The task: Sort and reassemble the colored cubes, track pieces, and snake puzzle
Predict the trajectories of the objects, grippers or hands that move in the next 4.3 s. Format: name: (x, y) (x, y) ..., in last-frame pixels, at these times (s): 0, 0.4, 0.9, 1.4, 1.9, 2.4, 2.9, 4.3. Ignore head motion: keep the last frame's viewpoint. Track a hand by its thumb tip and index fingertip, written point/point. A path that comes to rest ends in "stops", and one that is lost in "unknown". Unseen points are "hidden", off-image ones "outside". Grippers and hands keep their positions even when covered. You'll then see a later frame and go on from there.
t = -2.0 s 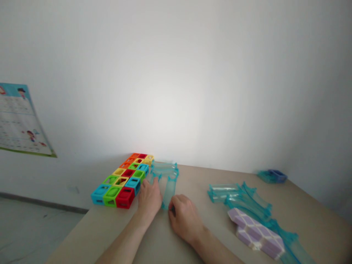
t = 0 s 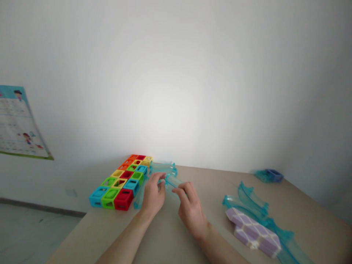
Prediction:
straight clear teal track piece: (162, 188) (164, 189) (168, 192) stops
straight clear teal track piece: (173, 182) (168, 176) (163, 180) (166, 168) stops
curved clear teal track piece: (243, 206) (243, 206) (243, 206) (243, 206) (243, 206) (222, 205) (206, 201) (182, 188)
left hand: (162, 180)/(166, 175) (167, 176)/(169, 173) (160, 174)/(160, 180) (166, 186)/(165, 177) (169, 183)/(167, 176) (189, 212)/(195, 195) (191, 216)/(193, 197) (154, 184)/(160, 182)
right hand: (183, 196)/(170, 193) (183, 195)/(173, 188) (168, 179)/(164, 176) (171, 171)/(172, 166) (215, 203)/(213, 186) (206, 211)/(195, 208) (207, 207)/(201, 187) (190, 200)/(187, 192)

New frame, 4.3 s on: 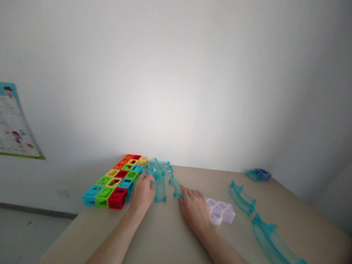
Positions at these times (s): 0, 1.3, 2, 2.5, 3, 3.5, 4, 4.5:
curved clear teal track piece: (241, 199) (176, 184) (184, 173) (178, 170) stops
curved clear teal track piece: (272, 243) (272, 243) (272, 243) (272, 243) (277, 228) (170, 183) (180, 168) (169, 173)
left hand: (149, 183)/(154, 181) (175, 192)/(176, 185) (146, 176)/(146, 169) (151, 177)/(151, 170) (164, 184)/(168, 180) (166, 184)/(170, 184) (154, 176)/(155, 184) (154, 176)/(152, 172)
right hand: (183, 198)/(181, 190) (180, 196)/(180, 197) (185, 175)/(183, 171) (198, 189)/(190, 179) (269, 229)/(275, 220) (171, 196)/(172, 179) (178, 170)/(178, 167) (171, 181)/(170, 171)

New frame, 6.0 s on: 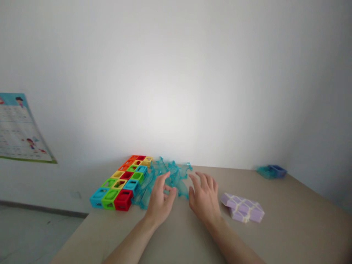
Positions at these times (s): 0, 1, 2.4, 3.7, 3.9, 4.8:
purple and white snake puzzle: (243, 208) (195, 205) (191, 207) (193, 200) (194, 201) (184, 202)
left hand: (174, 187)/(171, 173) (193, 208)/(193, 199) (192, 204)/(190, 198) (185, 192)/(191, 200) (182, 189)/(187, 200) (186, 194)/(184, 196)
right hand: (194, 186)/(190, 176) (197, 196)/(193, 202) (199, 202)/(195, 205) (200, 199)/(196, 197) (202, 195)/(197, 197) (193, 215)/(193, 201)

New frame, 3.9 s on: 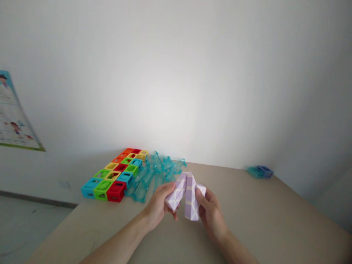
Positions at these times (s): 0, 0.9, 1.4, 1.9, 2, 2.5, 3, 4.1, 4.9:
purple and white snake puzzle: (187, 195) (178, 195) (187, 187) (184, 186) (182, 188) (175, 196) (180, 202) stops
left hand: (177, 183)/(180, 193) (181, 188)/(178, 190) (171, 177)/(179, 181) (187, 196)/(185, 192) (185, 194)/(183, 190) (179, 185)/(176, 187) (183, 192)/(181, 197) (180, 195)/(186, 199) (186, 193)/(188, 190)
right hand: (196, 189)/(190, 192) (186, 207)/(187, 195) (196, 193)/(197, 186) (188, 197)/(192, 195) (186, 203)/(192, 198) (185, 221)/(177, 211) (180, 204)/(172, 215) (182, 209)/(172, 222) (180, 202)/(174, 213)

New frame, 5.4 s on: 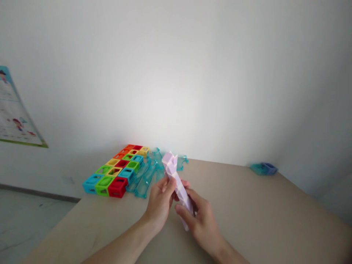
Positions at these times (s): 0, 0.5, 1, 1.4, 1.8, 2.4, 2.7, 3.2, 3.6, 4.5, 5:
purple and white snake puzzle: (179, 187) (174, 184) (174, 181) (177, 184) (160, 173) (176, 178) (164, 176) (178, 171) (181, 173) (179, 169) (180, 170)
left hand: (174, 177)/(180, 180) (178, 179)/(179, 180) (182, 182)/(176, 180) (180, 185)/(176, 178) (176, 180)/(166, 170) (182, 195)/(182, 185) (172, 178)/(171, 170) (183, 185)/(183, 185) (187, 194)/(185, 189) (187, 195)/(181, 190) (187, 194)/(182, 192)
right hand: (176, 207)/(177, 200) (173, 210)/(176, 218) (181, 199)/(183, 219) (192, 211)/(178, 230) (188, 198)/(182, 194) (180, 212)/(177, 215) (173, 225)/(170, 221) (178, 206)/(175, 207) (184, 203)/(183, 214) (184, 202)/(183, 210) (183, 201)/(183, 210)

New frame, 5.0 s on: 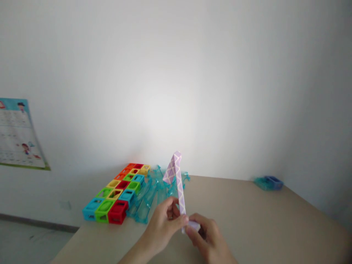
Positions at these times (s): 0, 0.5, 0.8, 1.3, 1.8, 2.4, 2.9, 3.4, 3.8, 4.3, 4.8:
purple and white snake puzzle: (180, 189) (175, 190) (173, 192) (171, 193) (171, 204) (196, 230) (188, 236) (186, 244) (186, 242) (186, 239) (191, 240)
left hand: (189, 217)/(183, 214) (185, 209)/(181, 208) (187, 214)/(181, 206) (186, 213)/(179, 207) (172, 196)/(177, 196) (192, 225)/(198, 241) (188, 212)/(194, 229) (193, 215)/(192, 231) (193, 215)/(192, 228) (192, 212)/(190, 227) (193, 219)/(195, 234)
right hand: (185, 225)/(186, 235) (186, 228)/(185, 229) (194, 211)/(187, 235) (185, 224)/(184, 245) (184, 230)/(186, 252) (198, 205)/(196, 199) (193, 215)/(190, 208) (193, 210)/(193, 225) (193, 211)/(194, 219) (193, 211)/(192, 218) (192, 214)/(189, 220)

